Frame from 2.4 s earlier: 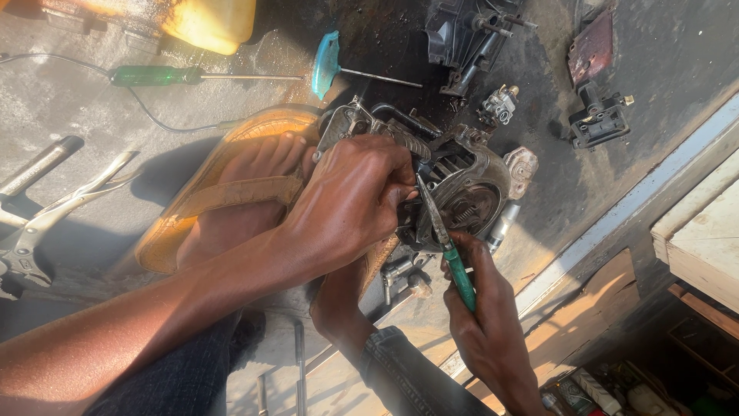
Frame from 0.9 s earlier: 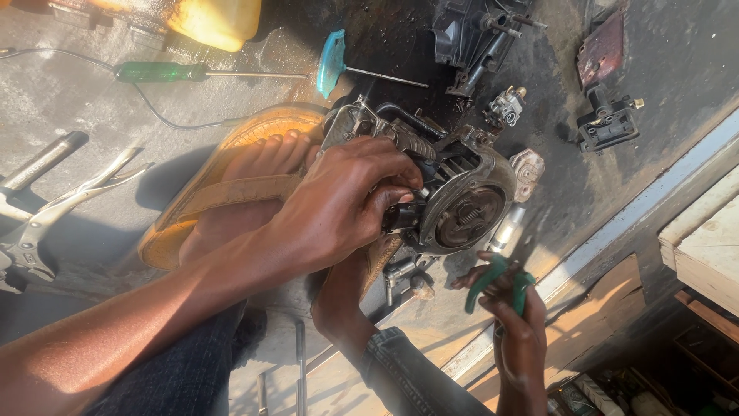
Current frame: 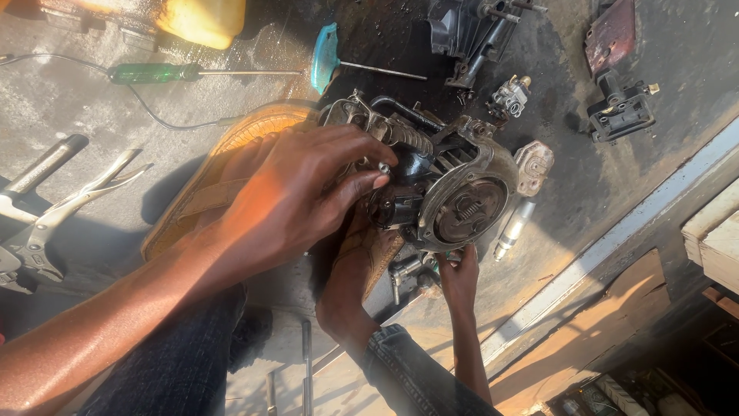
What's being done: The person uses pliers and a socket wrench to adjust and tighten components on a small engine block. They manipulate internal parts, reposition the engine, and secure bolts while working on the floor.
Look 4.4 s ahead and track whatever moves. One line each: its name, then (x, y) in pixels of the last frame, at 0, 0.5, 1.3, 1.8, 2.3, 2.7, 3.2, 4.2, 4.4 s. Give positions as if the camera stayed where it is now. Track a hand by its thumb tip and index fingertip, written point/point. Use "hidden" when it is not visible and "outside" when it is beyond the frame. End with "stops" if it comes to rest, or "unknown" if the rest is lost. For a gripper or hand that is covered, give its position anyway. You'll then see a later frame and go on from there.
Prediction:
small engine block: (430, 183) (430, 183) (430, 183) (425, 181) (424, 180) (424, 181) (410, 168) stops
green-handled needle-nose pliers: (446, 257) (421, 256) (421, 256) (421, 256) (421, 256) (421, 256) (421, 256) (423, 228) (412, 171)
left hand: (380, 180)/(389, 159) (360, 160)/(359, 153) (362, 159)/(355, 156) (384, 154)/(363, 156) (385, 155)/(359, 168) (391, 154)/(369, 162) (383, 154)/(377, 147) (264, 139)/(287, 132) (266, 138)/(290, 129)
right hand: (432, 240)/(456, 219) (468, 237)/(493, 211) (496, 222)/(515, 197) (482, 206)/(524, 166) (479, 206)/(523, 163) (479, 203)/(524, 161) (430, 209)/(458, 187) (418, 227)/(411, 182) (460, 203)/(422, 153)

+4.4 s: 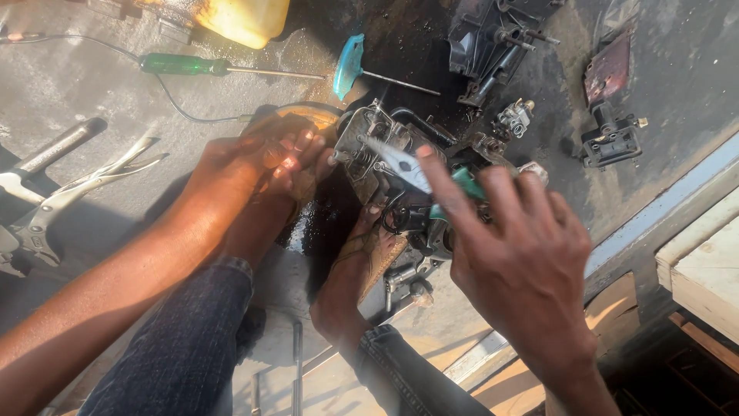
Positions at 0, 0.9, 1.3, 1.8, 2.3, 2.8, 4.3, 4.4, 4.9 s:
small engine block: (425, 176) (425, 176) (425, 176) (425, 176) (425, 176) (425, 176) (466, 177) (467, 170) (459, 163)
green-handled needle-nose pliers: (425, 180) (412, 197) (425, 201) (423, 178) (551, 184) hidden hidden hidden hidden
left hand: (289, 137)/(310, 131) (294, 147)/(316, 132) (294, 137)/(317, 118) (285, 134)/(317, 110) (278, 132)/(275, 125) (295, 140)/(302, 104) (358, 196)/(369, 105) (355, 190)/(374, 84) (372, 144)/(410, 102)
right hand: (467, 215)/(438, 164) (466, 231)/(434, 184) (485, 204)/(440, 168) (460, 226)/(438, 165) (540, 191)/(567, 160) (448, 227)/(471, 213) (457, 255)/(493, 207) (453, 252)/(495, 204) (438, 234)/(464, 204)

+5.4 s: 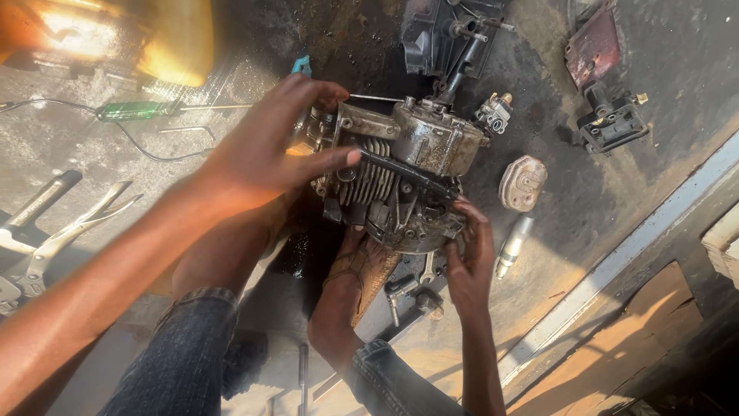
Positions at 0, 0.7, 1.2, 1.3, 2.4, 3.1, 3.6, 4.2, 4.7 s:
small engine block: (398, 173) (401, 173) (406, 175) (410, 178) (411, 180) (412, 180) (414, 180) (404, 176) (399, 177)
left hand: (360, 163)/(344, 97) (374, 177)/(357, 110) (377, 149)/(357, 103) (386, 149)/(368, 101) (398, 151)/(365, 85) (398, 154)/(347, 109) (400, 159)/(348, 111) (391, 156)/(345, 76) (373, 133)/(337, 98)
right hand: (449, 239)/(456, 206) (463, 200)/(456, 184) (454, 207)/(451, 189) (453, 214)/(450, 196) (451, 220)/(450, 202) (455, 218)/(455, 200) (457, 220)/(454, 201) (450, 219)/(453, 200) (481, 204)/(473, 173)

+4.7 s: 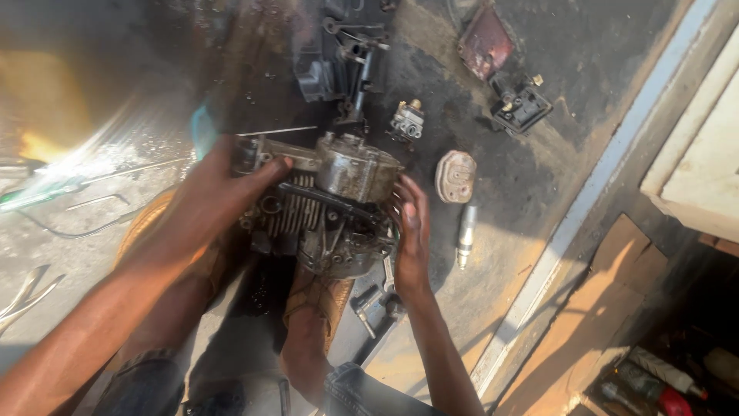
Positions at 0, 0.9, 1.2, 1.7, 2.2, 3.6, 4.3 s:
small engine block: (323, 201) (304, 206) (298, 201) (300, 202) (299, 204) (322, 201) (317, 200)
round metal starter pulley: hidden hidden hidden hidden hidden (284, 267) (269, 257)
small dark washer: hidden hidden hidden hidden hidden (416, 241) (368, 227)
left hand: (286, 165)/(252, 137) (272, 246)/(245, 186) (255, 247)/(236, 184) (238, 242)/(223, 173) (228, 240)/(215, 161) (297, 302)/(316, 242) (280, 285)/(295, 229)
right hand: (409, 208)/(403, 178) (359, 245)/(399, 196) (397, 238)/(407, 213) (410, 241)/(419, 223) (401, 241)/(416, 223) (416, 246)/(422, 236) (378, 235)/(377, 219)

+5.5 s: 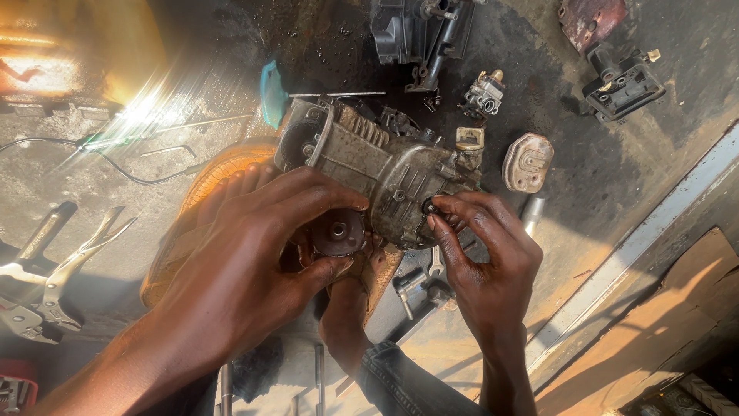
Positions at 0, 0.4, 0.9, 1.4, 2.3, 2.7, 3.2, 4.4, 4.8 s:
round metal starter pulley: (338, 232) (398, 236) (430, 234) (430, 221) (433, 218) (440, 212) stops
left hand: (345, 270)/(365, 207) (376, 271)/(417, 213) (410, 260)/(449, 209) (399, 239)/(438, 161) (358, 237)/(374, 165) (364, 241)/(378, 169) (363, 228)/(368, 163) (357, 229)/(362, 164) (361, 226)/(362, 165)
right hand: (432, 224)/(437, 203) (454, 233)/(471, 208) (431, 257)/(448, 220) (438, 253)/(448, 211) (438, 241)/(433, 199) (424, 231)/(458, 204) (483, 228)/(479, 191) (484, 209)/(489, 205) (486, 221)/(492, 196)

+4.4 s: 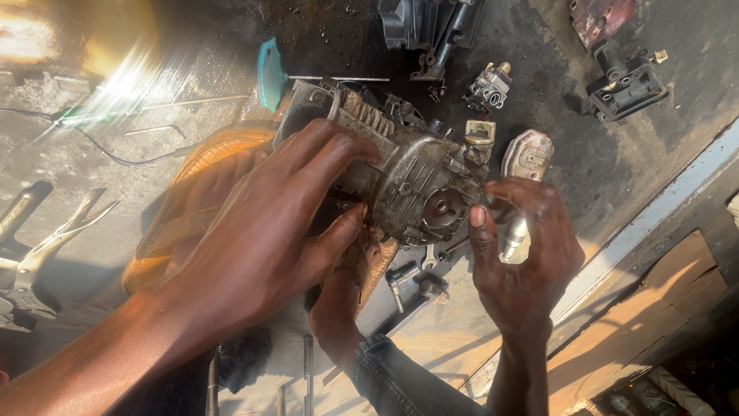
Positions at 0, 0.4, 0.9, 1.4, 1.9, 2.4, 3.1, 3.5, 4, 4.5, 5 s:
small engine block: (382, 165) (381, 165) (382, 164) (384, 166) (385, 171) (390, 172) (392, 178) (407, 171) (420, 157) (451, 146) (469, 139)
teal T-handle wrench: (282, 76) (282, 76) (282, 76) (282, 76) (282, 76) (282, 76) (282, 76) (282, 76) (282, 76) (282, 76) (308, 78)
green-handled screwdriver: (125, 111) (125, 111) (125, 111) (125, 111) (125, 111) (125, 111) (125, 111) (125, 111) (125, 111) (147, 105) (121, 111)
left hand: (360, 223)/(367, 154) (364, 221)/(367, 156) (355, 221)/(363, 154) (303, 171)/(358, 112) (324, 171)/(365, 118) (322, 177)/(369, 125) (303, 193)/(347, 104) (153, 128)/(147, 85) (102, 160)/(80, 108) (146, 172)/(137, 107) (292, 83)/(294, 41)
right hand: (487, 207)/(492, 202) (490, 219)/(498, 194) (429, 238)/(448, 198) (421, 226)/(445, 188) (425, 218)/(459, 197) (425, 217)/(462, 204) (392, 241)/(463, 183) (396, 226)/(438, 167) (424, 220)/(471, 156) (485, 213)/(523, 142) (518, 200)/(552, 131)

